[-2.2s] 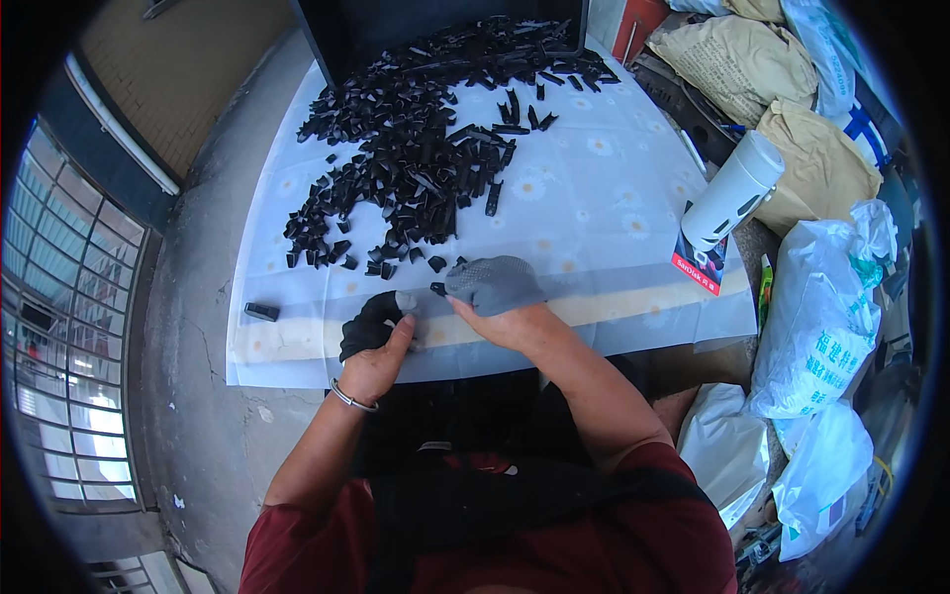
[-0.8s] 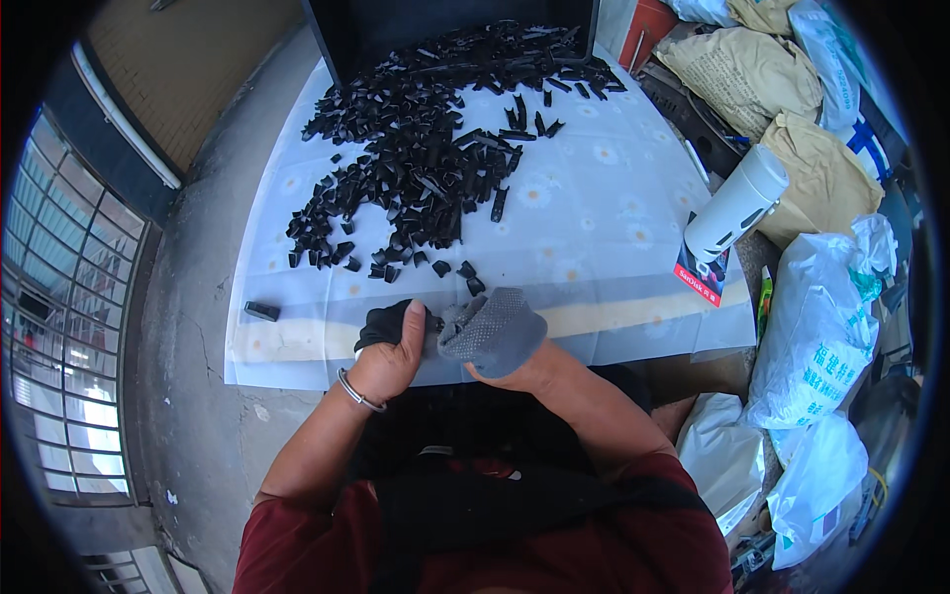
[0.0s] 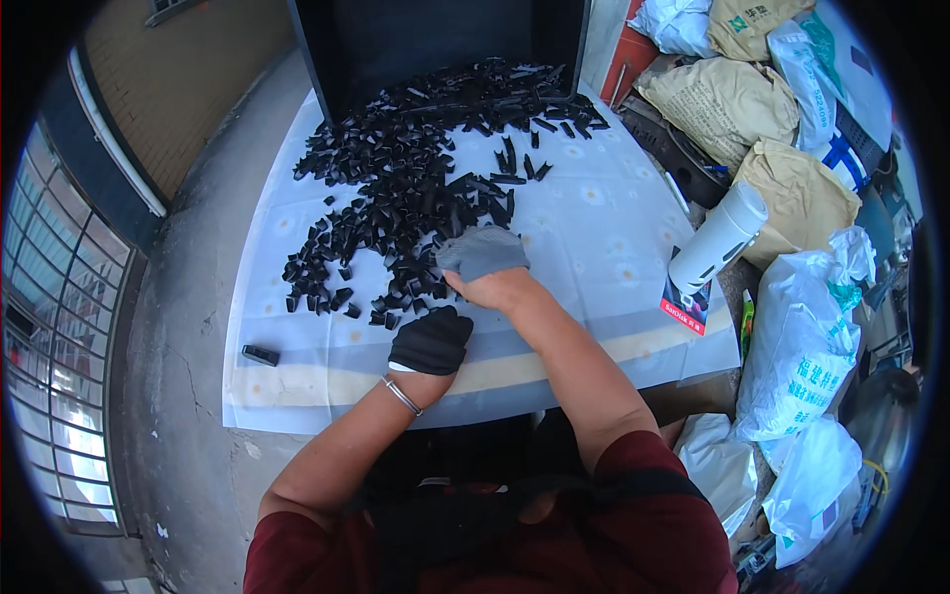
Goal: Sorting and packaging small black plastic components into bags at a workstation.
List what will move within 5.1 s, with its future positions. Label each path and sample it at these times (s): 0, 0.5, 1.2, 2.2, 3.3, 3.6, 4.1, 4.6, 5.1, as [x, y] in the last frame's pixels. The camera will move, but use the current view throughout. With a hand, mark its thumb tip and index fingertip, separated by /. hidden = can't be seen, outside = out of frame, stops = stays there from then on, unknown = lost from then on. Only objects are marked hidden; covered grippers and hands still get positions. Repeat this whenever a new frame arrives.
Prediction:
bunch of black plastic pieces: [457, 249] [492, 285] [492, 285] [492, 285] hidden hidden hidden hidden hidden
black plastic clip piece: hidden [505, 309] [476, 326] [442, 371] hidden hidden hidden hidden hidden
small black plastic cap: hidden hidden [420, 339] [451, 375] hidden hidden hidden hidden hidden
black plastic clip piece: hidden hidden [487, 293] [487, 293] [449, 348] [446, 364] [441, 367] [447, 399] hidden
black plastic clip piece: hidden hidden hidden hidden [458, 310] [458, 310] [458, 310] [458, 310] [492, 308]
left hand: [459, 344]/[464, 327] [411, 341]/[418, 326] [403, 340]/[395, 331] [424, 352]/[429, 377] [435, 369]/[420, 344] [433, 357]/[442, 366] [422, 349]/[425, 378] [420, 378]/[407, 383] [428, 338]/[426, 319]
right hand: [447, 275]/[452, 263] [522, 307]/[519, 294] [487, 341]/[481, 328] [470, 388]/[459, 380] [462, 361]/[459, 348] [445, 379]/[447, 355] [464, 383]/[463, 370] [464, 366]/[457, 353] [500, 339]/[493, 322]

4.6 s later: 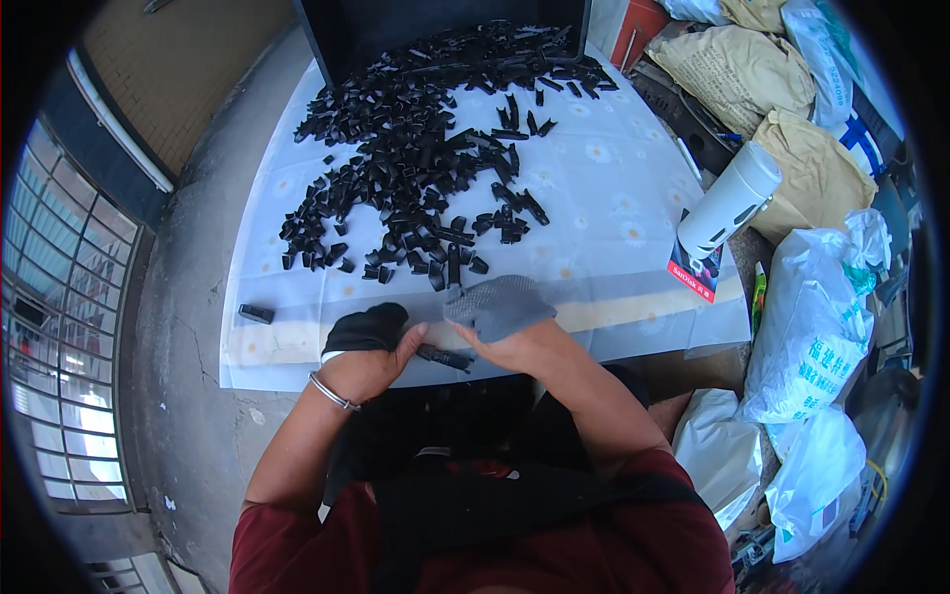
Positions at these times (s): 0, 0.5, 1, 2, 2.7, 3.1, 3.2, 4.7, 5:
black plastic clip piece: [453, 264] [492, 263] [462, 283] [439, 323] [448, 323] [441, 330] [440, 370] hidden hidden
black plastic clip piece: [454, 236] [454, 236] [454, 236] [454, 236] [454, 236] [454, 236] [454, 236] [440, 311] [438, 319]
left hand: [417, 335]/[405, 340] [428, 295]/[427, 275] [406, 317]/[415, 295] [418, 309]/[440, 319] [425, 308]/[425, 327] [428, 321]/[423, 337] [420, 339]/[406, 348] [407, 298]/[431, 313] [415, 298]/[422, 331]
right hand: [463, 324]/[457, 311] [502, 297]/[495, 279] [487, 307]/[482, 287] [435, 337]/[438, 310] [473, 340]/[473, 330] [449, 354]/[447, 343] [460, 335]/[459, 326] [453, 331]/[457, 315] [470, 340]/[463, 327]

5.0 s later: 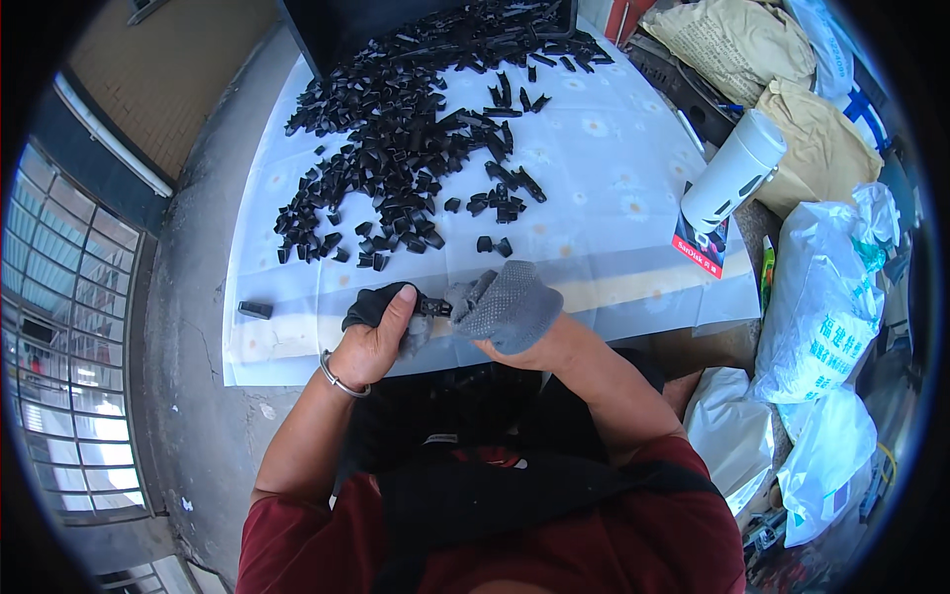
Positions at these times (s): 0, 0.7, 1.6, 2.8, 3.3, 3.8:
black plastic clip piece: [530, 186] [530, 186] [544, 200] [449, 316] [449, 300] [449, 303]
left hand: [408, 285]/[418, 319] [450, 336]/[432, 320] [437, 286]/[440, 272] [444, 324]/[460, 309] [415, 278]/[438, 306] [415, 273]/[437, 310]
right hand: [466, 325]/[459, 313] [526, 231]/[512, 222] [539, 230]/[528, 217] [464, 324]/[462, 307] [473, 318]/[476, 306] [468, 323]/[466, 316]

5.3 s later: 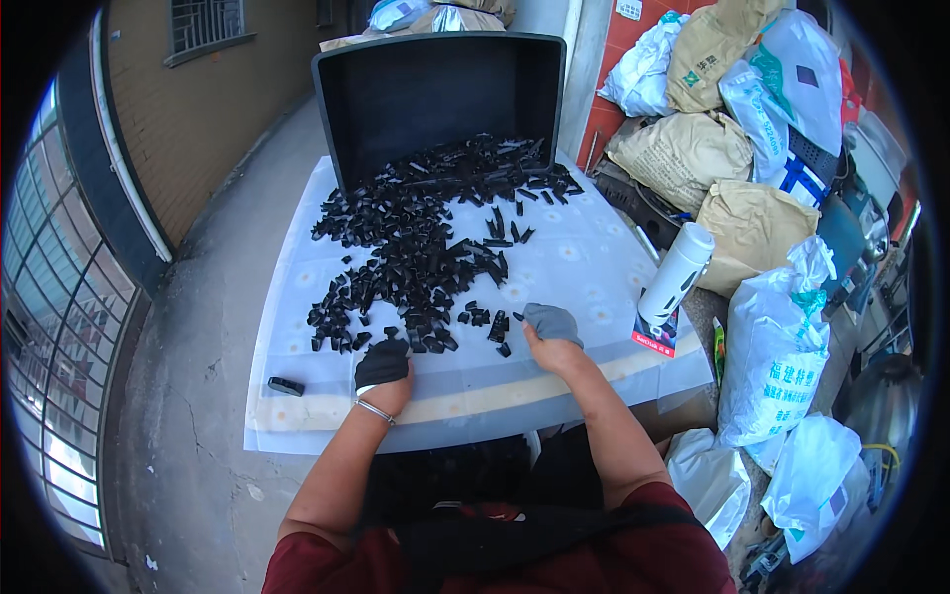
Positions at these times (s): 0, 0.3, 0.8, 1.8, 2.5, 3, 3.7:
black plastic clip piece: [520, 316] [504, 302] [502, 323] hidden hidden hidden hidden
bunch of black plastic pieces: [478, 261] [478, 261] [468, 269] [515, 315] stops
black plastic clip piece: hidden hidden hidden [470, 407] [486, 394] [478, 412] hidden
left hand: [408, 359]/[401, 347] [390, 357]/[380, 348] [396, 372]/[386, 359] [473, 402]/[470, 387] [470, 378]/[472, 398] [477, 399]/[471, 416] [464, 361]/[471, 346]
right hand: [526, 324]/[526, 311] [509, 310]/[511, 300] [445, 256]/[449, 246] [484, 415]/[478, 396] [502, 409]/[503, 399] [490, 424]/[483, 415] [551, 331]/[545, 325]

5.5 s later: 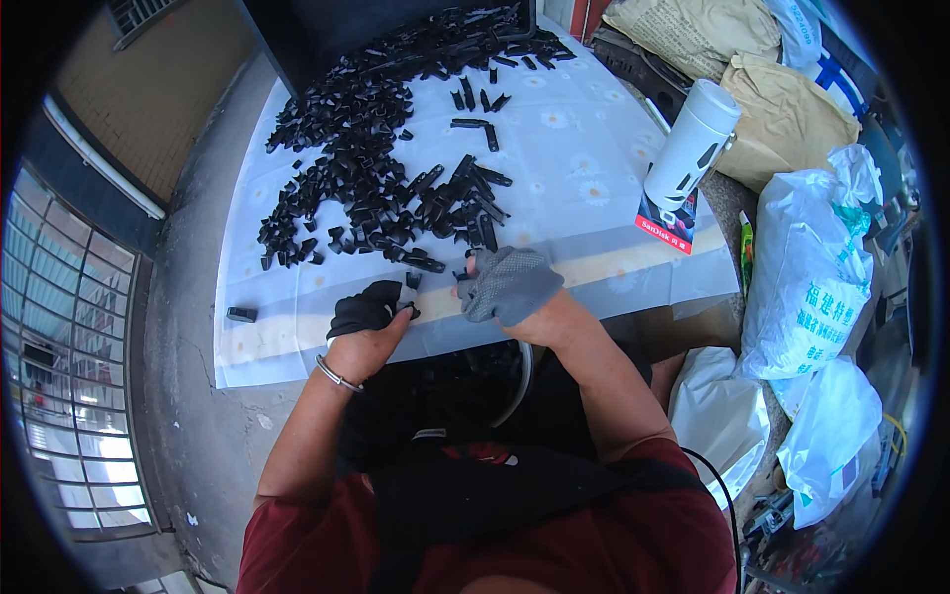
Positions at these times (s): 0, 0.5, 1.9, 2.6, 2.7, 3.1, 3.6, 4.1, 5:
black plastic clip piece: [463, 276] [423, 328] [425, 330] [427, 323] [426, 324] [430, 345] hidden hidden hidden
black plastic clip piece: hidden hidden hidden hidden hidden hidden hidden [484, 230] [431, 292]
small black plastic cap: hidden hidden hidden hidden hidden hidden [400, 259] [405, 298] [418, 306]
left hand: [407, 308]/[395, 296] [426, 334]/[419, 317] [405, 312]/[428, 318] [403, 305]/[408, 331] [403, 306]/[407, 329] [416, 321]/[402, 326] [398, 283]/[394, 268] [397, 294]/[393, 284] [408, 302]/[395, 280]
right hand: [490, 293]/[470, 284] [443, 346]/[432, 326] [427, 345]/[424, 320] [449, 337]/[451, 320] [447, 338]/[448, 323] [448, 334]/[447, 317] [429, 272]/[430, 263] [479, 275]/[473, 260] [446, 306]/[441, 288]

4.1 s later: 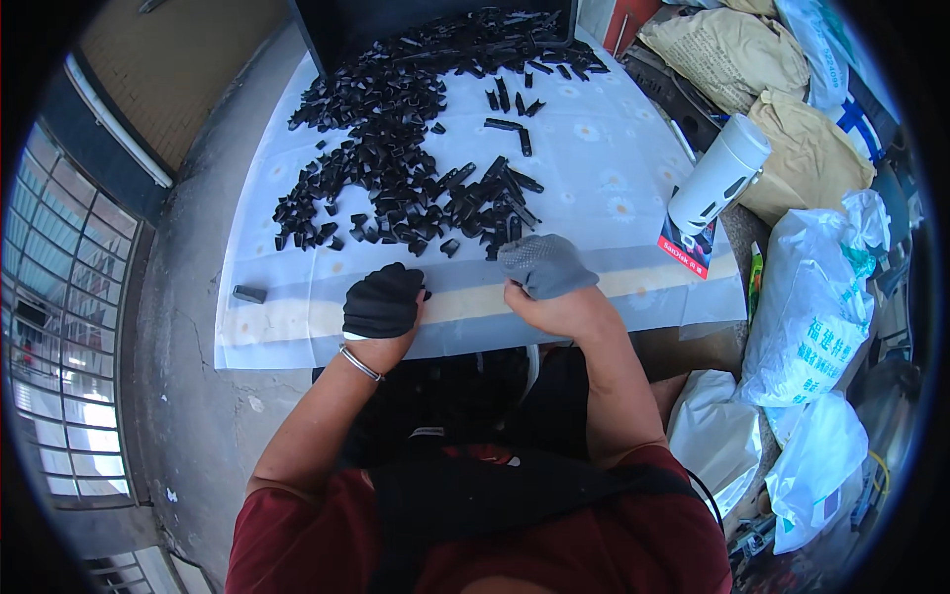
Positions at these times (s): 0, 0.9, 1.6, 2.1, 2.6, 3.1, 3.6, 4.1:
black plastic clip piece: [514, 233] [455, 290] [443, 306] [438, 347] hidden hidden hidden hidden
black plastic clip piece: hidden [514, 231] [514, 231] [514, 231] [518, 227] [514, 241] [447, 299] [456, 299]
left hand: [417, 289]/[413, 278] [428, 298]/[416, 275] [421, 287]/[431, 309] [427, 316]/[421, 329] [436, 252]/[445, 241] [420, 275]/[425, 261] [450, 293]/[453, 291] [433, 280]/[446, 299]
right hand: [504, 278]/[499, 262] [469, 306]/[465, 287] [472, 324]/[466, 314] [461, 340]/[455, 325] [526, 266]/[517, 248] [538, 256]/[533, 244] [462, 319]/[461, 303] [462, 323]/[463, 307]

